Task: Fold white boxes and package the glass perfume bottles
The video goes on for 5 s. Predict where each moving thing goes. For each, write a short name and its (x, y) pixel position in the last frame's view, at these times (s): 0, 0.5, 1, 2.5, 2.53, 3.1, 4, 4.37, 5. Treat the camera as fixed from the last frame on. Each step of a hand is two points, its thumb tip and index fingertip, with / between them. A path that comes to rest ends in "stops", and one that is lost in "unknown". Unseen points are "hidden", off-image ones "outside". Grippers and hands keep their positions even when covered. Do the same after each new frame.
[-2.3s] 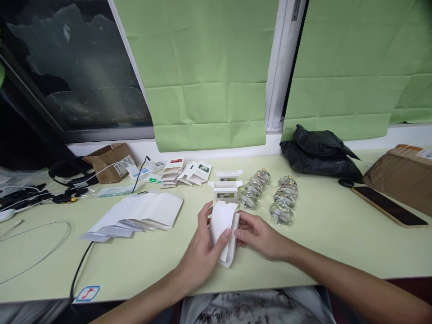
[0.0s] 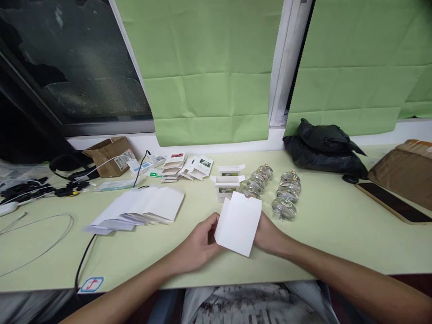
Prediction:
white cardboard box insert: (238, 224) (229, 214) (230, 217) (227, 216) (227, 216) (226, 217) (227, 213) stops
left hand: (234, 242)/(233, 231) (226, 226)/(224, 224) (232, 249)/(215, 195) (224, 231)/(220, 215) (224, 230)/(220, 215) (224, 231)/(220, 214) (225, 227)/(222, 207) stops
right hand: (233, 225)/(231, 216) (233, 229)/(228, 209) (235, 224)/(228, 205) (237, 227)/(239, 224) (237, 227)/(239, 224) (237, 229)/(240, 226) (238, 224)/(236, 217) (238, 225)/(238, 221) (237, 225)/(241, 223)

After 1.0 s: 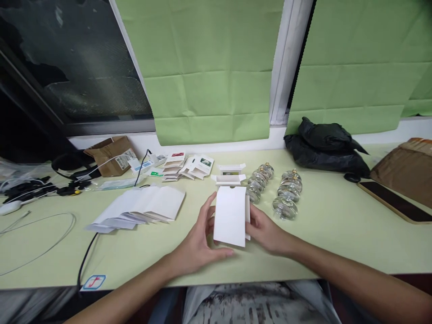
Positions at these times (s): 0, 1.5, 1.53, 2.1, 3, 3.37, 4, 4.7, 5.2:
white cardboard box insert: (231, 216) (228, 215) (228, 215) (227, 216) (227, 212) (228, 213) (226, 212) (231, 201) (241, 190)
left hand: (233, 248)/(215, 194) (224, 230)/(221, 214) (224, 230)/(221, 214) (224, 230)/(220, 214) (226, 227)/(222, 206) (226, 229)/(224, 206) (226, 227)/(225, 206) (224, 225)/(219, 190) (214, 213)/(209, 193)
right hand: (235, 223)/(228, 205) (238, 226)/(240, 223) (238, 226)/(239, 223) (237, 228)/(241, 225) (238, 223)/(236, 216) (238, 224)/(238, 220) (237, 224)/(242, 222) (240, 215)/(242, 213) (250, 207)/(254, 205)

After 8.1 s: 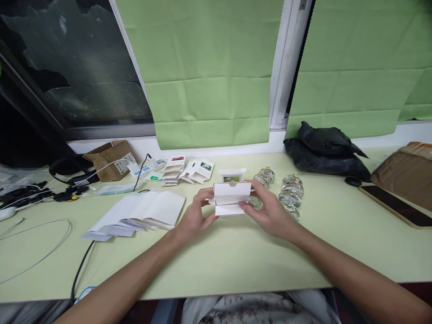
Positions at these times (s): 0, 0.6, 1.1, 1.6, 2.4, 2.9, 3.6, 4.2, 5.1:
left hand: (219, 212)/(214, 197) (213, 208)/(212, 191) (219, 198)/(221, 189) (221, 198)/(225, 191) (219, 195)/(221, 189) (220, 198)/(220, 191) (221, 199)/(222, 194) (222, 197)/(231, 192) (223, 200)/(226, 200)
right hand: (245, 203)/(239, 188) (241, 202)/(240, 180) (244, 198)/(244, 178) (245, 196)/(243, 186) (245, 198)/(237, 188) (247, 195)/(243, 187) (247, 196)/(244, 190) (245, 195)/(245, 187) (243, 196)/(240, 189)

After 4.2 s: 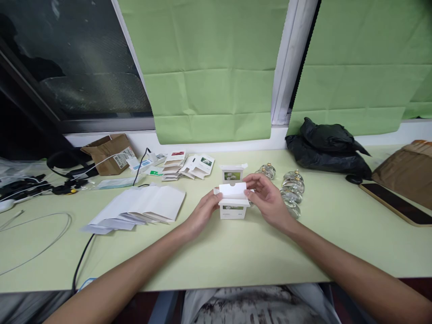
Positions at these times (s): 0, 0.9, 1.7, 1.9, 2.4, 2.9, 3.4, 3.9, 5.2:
white cardboard box insert: (233, 191) (233, 192) (236, 193) (237, 192) (239, 198) (238, 209) (239, 196) (230, 197) (227, 190)
left hand: (222, 193)/(231, 187) (224, 195)/(227, 196) (236, 226)/(239, 205) (234, 218)/(239, 208) (222, 203)/(234, 203) (224, 213)/(235, 210) (228, 220)/(236, 207) (230, 214)/(231, 197) (228, 205)/(223, 193)
right hand: (246, 191)/(245, 183) (244, 192)/(240, 185) (244, 193)/(243, 187) (244, 196)/(244, 191) (246, 204)/(244, 206) (245, 212)/(239, 215) (244, 201)/(242, 195) (248, 203)/(242, 194) (246, 202)/(239, 181)

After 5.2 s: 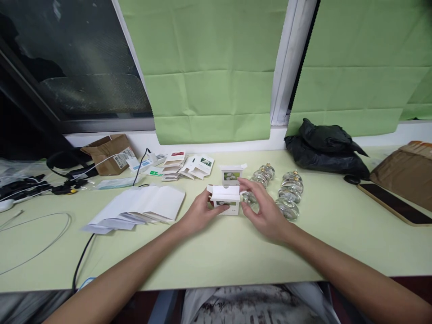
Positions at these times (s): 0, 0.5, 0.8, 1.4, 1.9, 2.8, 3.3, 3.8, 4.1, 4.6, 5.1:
small white box with green picture: (226, 204) (226, 203) (226, 203) (225, 202) (226, 201) (209, 188) (203, 181) stops
left hand: (228, 205)/(223, 193) (227, 203)/(219, 192) (227, 202)/(218, 191) (227, 201)/(217, 193) (226, 200)/(218, 193) (208, 190)/(204, 182) (201, 185)/(196, 177) (201, 193)/(193, 176) (196, 190)/(188, 172) (185, 208)/(177, 189) (180, 207)/(178, 189)
right hand: (245, 202)/(239, 181) (242, 203)/(234, 189) (243, 202)/(235, 186) (243, 205)/(233, 203) (244, 201)/(237, 184) (245, 199)/(242, 181) (244, 200)/(242, 182) (242, 208)/(233, 200) (236, 216)/(228, 210) stops

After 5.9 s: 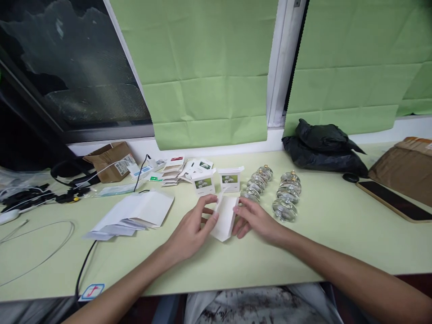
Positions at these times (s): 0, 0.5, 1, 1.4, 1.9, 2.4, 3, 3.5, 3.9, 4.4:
white cardboard box insert: (225, 216) (227, 216) (231, 210) (226, 203) (222, 210) (225, 201) (223, 198) (222, 200) (220, 203) (216, 204)
left hand: (216, 214)/(217, 200) (199, 224)/(213, 194) unknown
right hand: (232, 209)/(228, 206) (235, 204)/(233, 200) (231, 213)/(232, 193) (238, 212)/(232, 196) (228, 220)/(231, 194) (231, 211)/(233, 194) (234, 204)/(228, 197) (233, 207)/(232, 198) (232, 210)/(230, 202) (235, 207)/(234, 212)

